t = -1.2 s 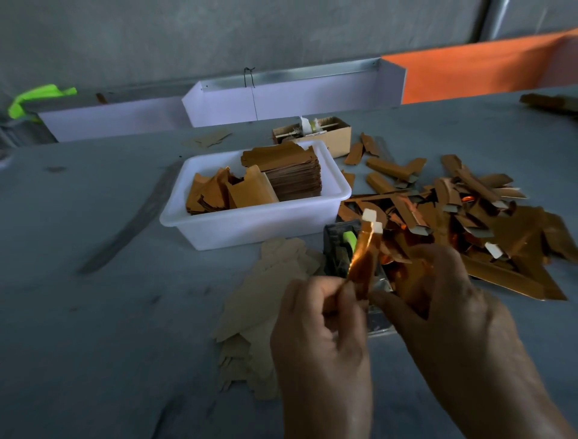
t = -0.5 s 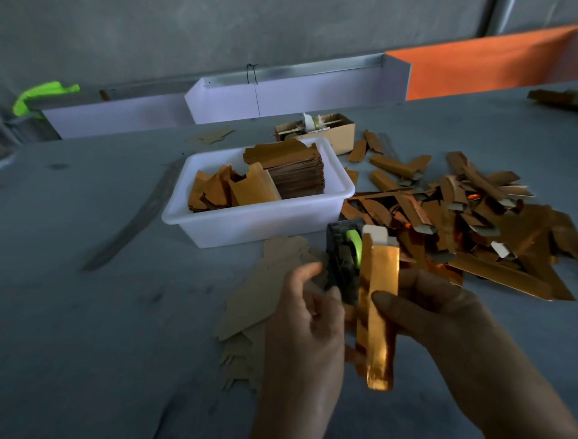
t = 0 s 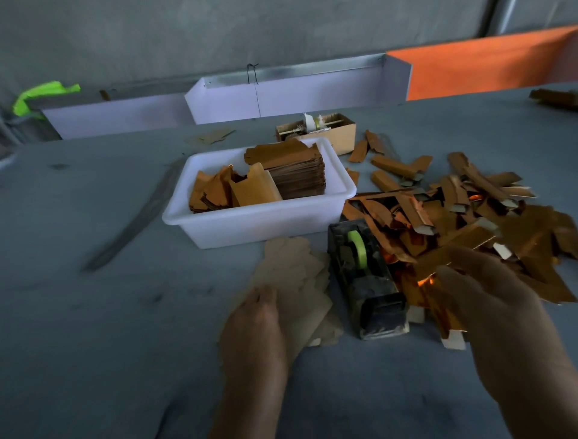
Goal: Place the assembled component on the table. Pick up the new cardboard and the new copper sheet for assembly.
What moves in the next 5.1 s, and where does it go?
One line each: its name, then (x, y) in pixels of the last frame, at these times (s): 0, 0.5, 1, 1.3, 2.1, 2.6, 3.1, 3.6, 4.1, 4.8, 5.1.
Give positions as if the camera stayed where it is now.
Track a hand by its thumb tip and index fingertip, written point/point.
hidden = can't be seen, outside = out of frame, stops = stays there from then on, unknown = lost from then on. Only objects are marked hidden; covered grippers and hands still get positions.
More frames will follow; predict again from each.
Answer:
copper-faced cardboard blank: (291, 312) (290, 311) (319, 274) (320, 276) (321, 299) (323, 299) (323, 299) (358, 320) (369, 299) (388, 333) (340, 309)
left hand: (272, 310)/(274, 297) (262, 317)/(270, 292) (317, 302)/(352, 285) (288, 300)/(264, 229) (329, 301)/(322, 274) (329, 299)/(326, 276) (327, 283)/(338, 305) (361, 300)/(365, 301) (343, 320)/(351, 298) (379, 320)/(384, 328) (330, 301)/(342, 317)
right hand: (438, 265)/(437, 243) (409, 273)/(397, 260) (361, 293)/(337, 288) (368, 302)/(356, 290) (348, 311)/(347, 299) (350, 310)/(351, 311) (325, 330)/(326, 312) (366, 319)/(343, 299) (356, 291)/(355, 295) (396, 271)/(362, 296) (418, 280)/(407, 290)

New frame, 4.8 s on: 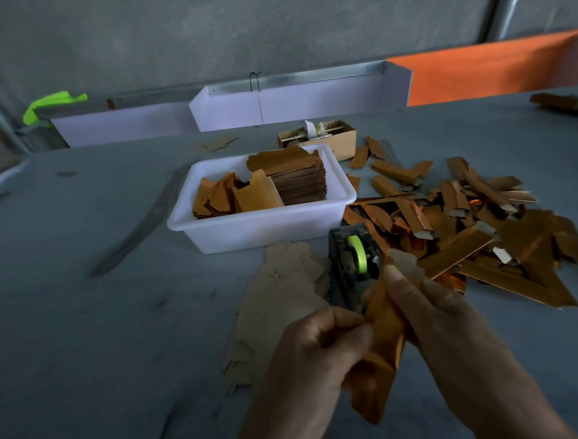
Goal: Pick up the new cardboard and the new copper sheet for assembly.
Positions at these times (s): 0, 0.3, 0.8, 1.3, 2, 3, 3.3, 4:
copper-faced cardboard blank: (384, 335) (339, 313) (363, 308) (361, 303) (381, 303) (383, 311) (386, 289) (387, 277)
left hand: (377, 324)/(382, 331) (330, 305)/(342, 321) (351, 299)/(359, 317) (350, 294)/(361, 312) (374, 291)/(381, 304) (378, 304)/(390, 317) (375, 303)/(389, 318) (374, 298)/(389, 309)
right hand: (393, 275)/(361, 299) (416, 284)/(405, 294) (368, 293)/(372, 303) (383, 304)/(385, 317) (408, 299)/(403, 306) (376, 311)/(390, 291) (373, 305)/(393, 290) (375, 306)/(381, 295)

